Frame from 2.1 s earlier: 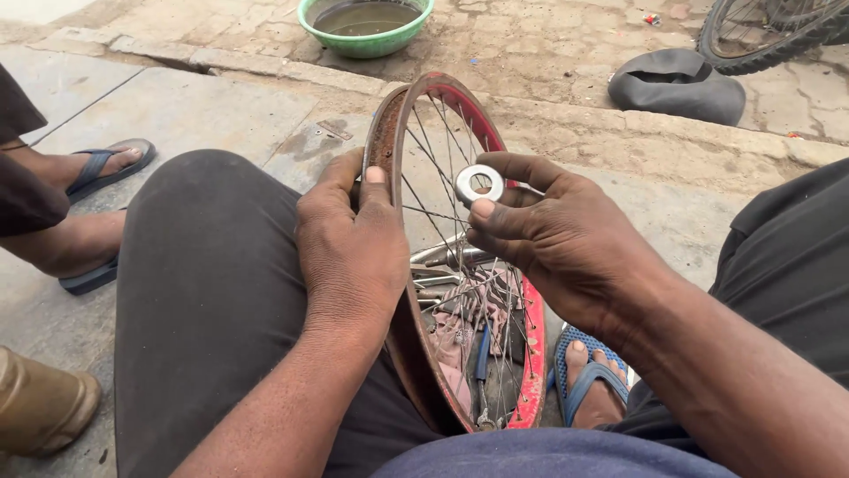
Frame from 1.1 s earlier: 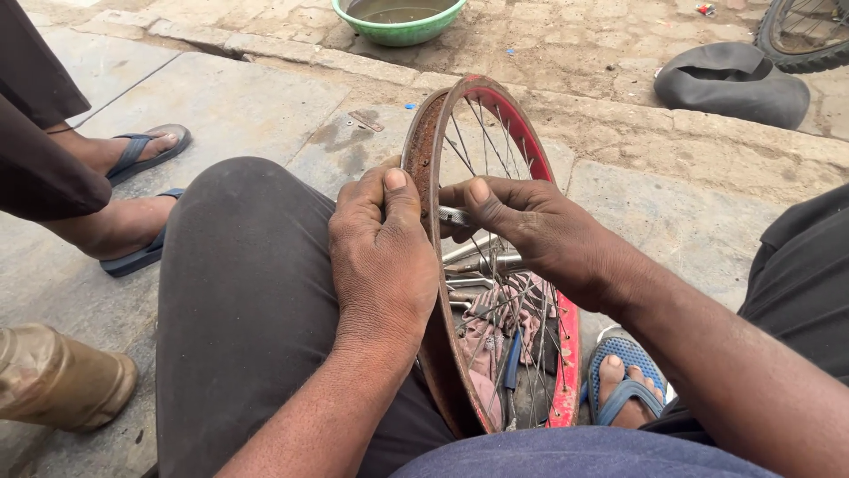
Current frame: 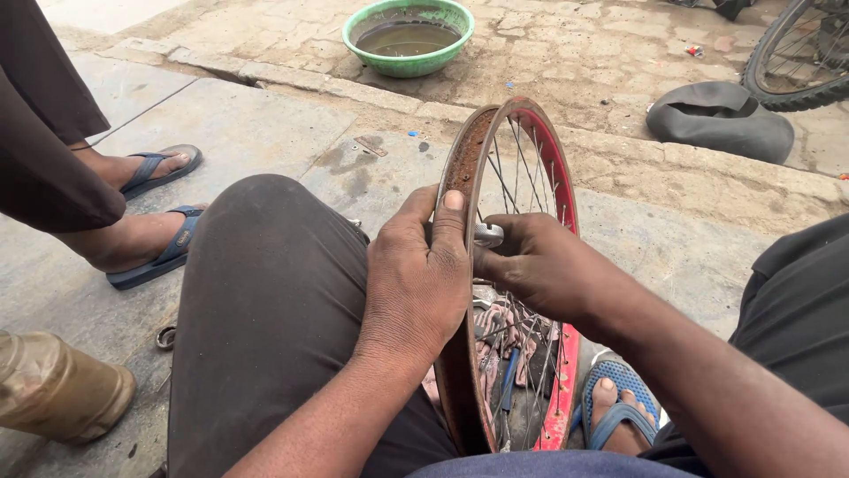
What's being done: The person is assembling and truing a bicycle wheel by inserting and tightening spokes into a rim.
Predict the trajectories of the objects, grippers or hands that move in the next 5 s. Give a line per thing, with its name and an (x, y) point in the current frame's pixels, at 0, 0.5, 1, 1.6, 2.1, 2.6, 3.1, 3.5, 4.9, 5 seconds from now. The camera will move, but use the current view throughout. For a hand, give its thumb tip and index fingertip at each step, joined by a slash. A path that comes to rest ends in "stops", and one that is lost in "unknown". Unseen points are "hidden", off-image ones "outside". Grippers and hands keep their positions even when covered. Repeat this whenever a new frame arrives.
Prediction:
red-rimmed spoked bicycle wheel: (504, 285) (507, 282) (502, 284) (514, 283) (532, 284) (534, 284) (534, 281) (530, 279) (491, 281) (493, 281)
round silver spoke wrench: (488, 235) (491, 223) (493, 215) (517, 203) hidden hidden hidden (547, 160) (460, 224) (452, 218)
left hand: (454, 197)/(463, 209) (469, 164)/(470, 195) (473, 169)/(483, 180) (484, 181)/(486, 189) (518, 172)/(511, 213) (517, 172)/(509, 212) (519, 173)/(510, 208) (511, 172)/(505, 206) (421, 198)/(438, 204) (413, 194)/(440, 213)
right hand: (463, 255)/(461, 259) (502, 185)/(466, 234) (486, 223)/(465, 225) (494, 221)/(508, 216) (568, 141)/(528, 168) (560, 142)/(520, 163) (567, 140)/(522, 169) (542, 170)/(525, 165) (447, 236)/(456, 211) (447, 229)/(443, 200)

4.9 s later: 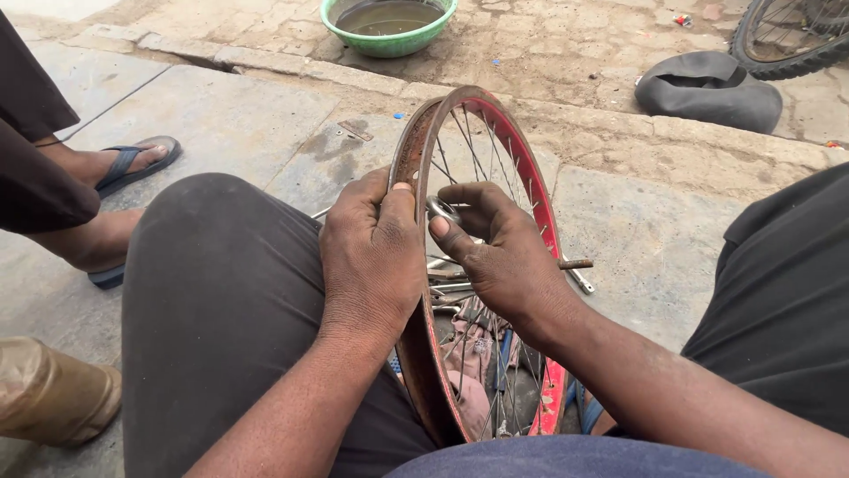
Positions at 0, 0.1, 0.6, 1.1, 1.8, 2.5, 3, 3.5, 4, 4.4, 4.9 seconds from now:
red-rimmed spoked bicycle wheel: (478, 270) (479, 269) (481, 267) (499, 264) (488, 262) (496, 265) (492, 267) (492, 276) (488, 268) stops
round silver spoke wrench: (444, 211) (435, 206) (436, 207) (452, 204) (448, 202) (461, 194) (461, 198) (472, 200) (470, 216) (462, 254) (460, 253)
left hand: (399, 186)/(419, 191) (391, 182)/(422, 200) (411, 186)/(433, 193) (423, 182)/(447, 187) (423, 182)/(450, 194) (431, 178)/(456, 202) (407, 175)/(448, 185) (417, 174)/(455, 184) (412, 161)/(445, 179) (412, 162)/(451, 174) (416, 161)/(454, 167)
right hand: (431, 225)/(440, 197) (429, 217)/(426, 186) (445, 199)/(412, 215) (422, 222)/(421, 225) (446, 208)/(415, 212) (439, 214)/(439, 217) (445, 228)/(438, 199) (448, 206)/(465, 200) (480, 221)/(484, 221) (478, 210)/(445, 238) (470, 245)/(436, 261)

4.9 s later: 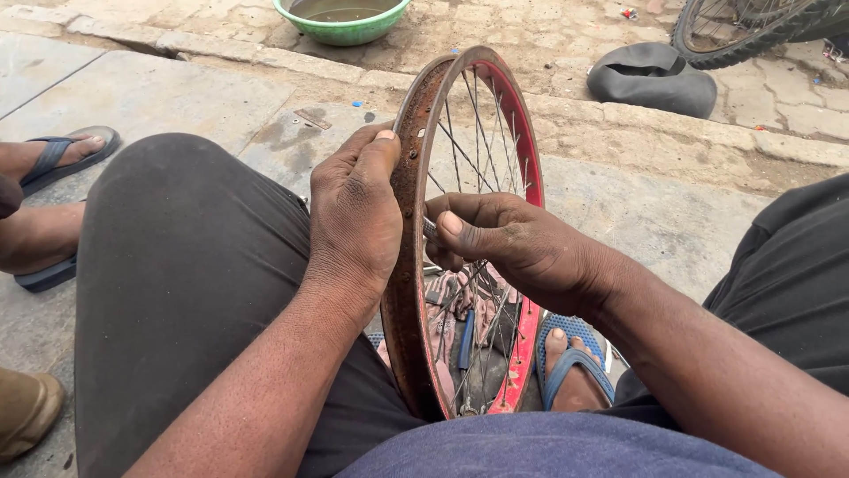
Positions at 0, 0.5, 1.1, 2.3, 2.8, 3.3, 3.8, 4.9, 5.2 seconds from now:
red-rimmed spoked bicycle wheel: (462, 239) (465, 242) (486, 240) (503, 241) (470, 245) (494, 247) (469, 239) (460, 228) (461, 232)
round silver spoke wrench: (431, 230) (435, 226) (510, 172) hidden hidden (519, 181) (499, 109) (444, 163) (433, 169)
left hand: (386, 134)/(425, 142) (390, 137)/(425, 142) (431, 133)/(475, 163) (533, 200)/(537, 216) (393, 159)/(431, 176) (494, 207)/(474, 185) (459, 105)/(477, 124) (385, 103)/(410, 118) (407, 128)/(423, 146)
right hand: (442, 219)/(407, 240) (441, 230)/(410, 216) (459, 178)/(513, 177) (525, 207)/(510, 170) (480, 219)/(456, 175) (492, 189)/(509, 170) (485, 115)/(492, 107) (451, 157)/(442, 153) (434, 158)/(424, 152)

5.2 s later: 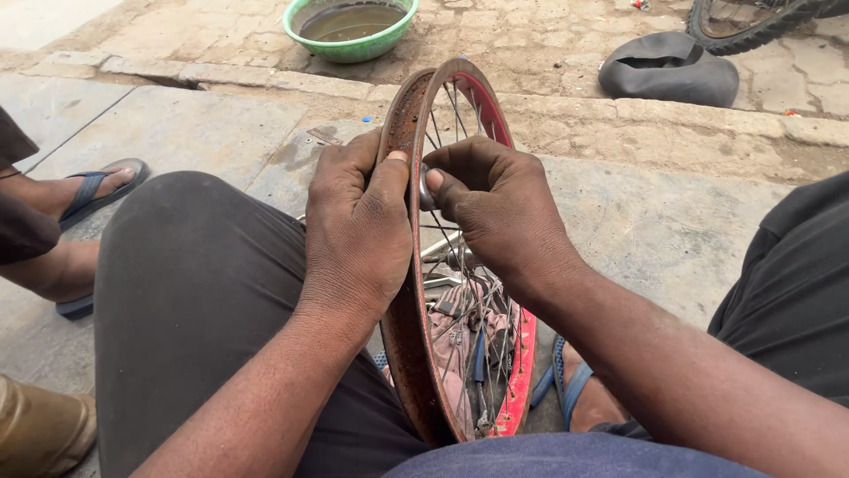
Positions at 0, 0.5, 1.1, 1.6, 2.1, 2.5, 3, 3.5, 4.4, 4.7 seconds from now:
red-rimmed spoked bicycle wheel: (459, 252) (454, 255) (442, 252) (460, 246) (474, 250) (474, 250) (473, 247) (473, 248) (474, 270) (468, 263)
left hand: (396, 152)/(415, 166) (372, 154)/(397, 154) (383, 136)/(419, 174) (381, 137)/(396, 148) (439, 170)/(455, 195) (432, 160)/(447, 172) (432, 160)/(441, 166) (433, 160)/(439, 157) (460, 175)/(459, 167) (460, 177)/(468, 168)
right hand: (428, 177)/(419, 171) (437, 163)/(402, 185) (411, 186)/(414, 204) (435, 160)/(433, 170) (472, 106)/(465, 129) (464, 114)/(465, 132) (460, 111)/(454, 130) (464, 106)/(463, 116) (498, 124)/(497, 126) (492, 155)/(495, 162)

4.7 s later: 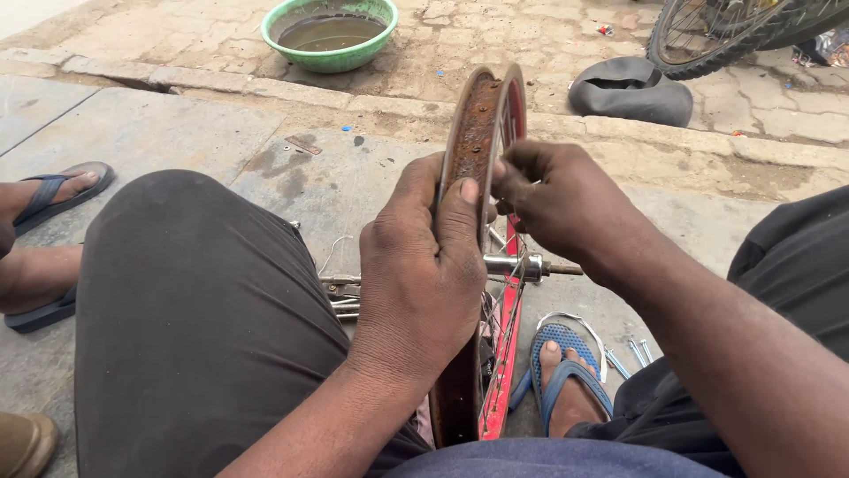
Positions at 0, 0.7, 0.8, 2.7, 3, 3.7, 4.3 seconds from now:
red-rimmed spoked bicycle wheel: (478, 262) (545, 235) (553, 234) hidden hidden (364, 266) (419, 274)
left hand: (473, 177)/(477, 169) (516, 102)/(569, 116) (557, 143)/(577, 167) unknown
right hand: (492, 160)/(493, 167) (522, 57)/(547, 59) (541, 55)/(551, 63) unknown

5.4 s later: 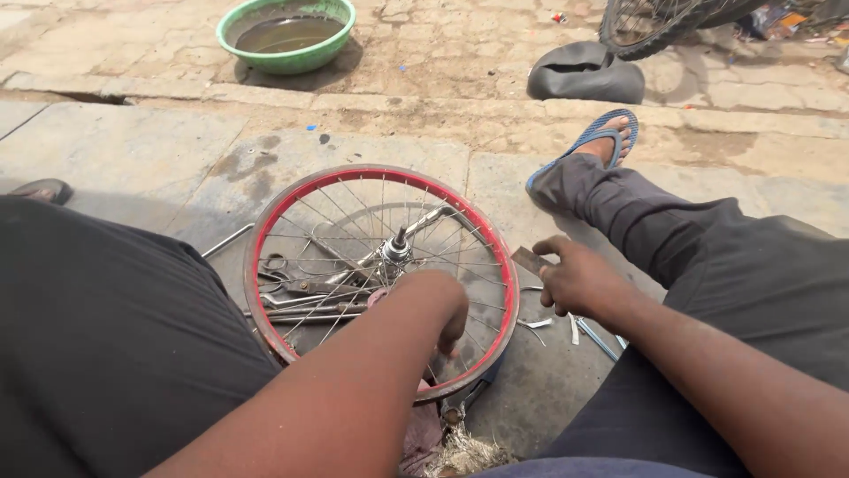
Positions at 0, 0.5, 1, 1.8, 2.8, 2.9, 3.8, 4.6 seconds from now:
red-rimmed spoked bicycle wheel: (382, 279) (354, 308) (347, 320) (354, 319) (356, 319) (360, 323) (359, 313) (358, 316)
flat metal file: (532, 262) (510, 302) (500, 308) (497, 314) (498, 319) (494, 314) (503, 331) (500, 331)
left hand: (464, 315)/(454, 287) (471, 299)/(447, 275) (451, 307)/(438, 287) (448, 312)/(439, 290) (452, 316)/(445, 293) (452, 318)/(446, 294) (458, 317)/(448, 292) (459, 317)/(451, 294)
right hand: (540, 273)/(533, 252) (519, 309)/(518, 296) (512, 313)/(508, 302) (501, 327)/(498, 308) (502, 330)/(499, 308) (500, 328)/(498, 307) (506, 340)/(504, 317) (505, 343)/(504, 318)

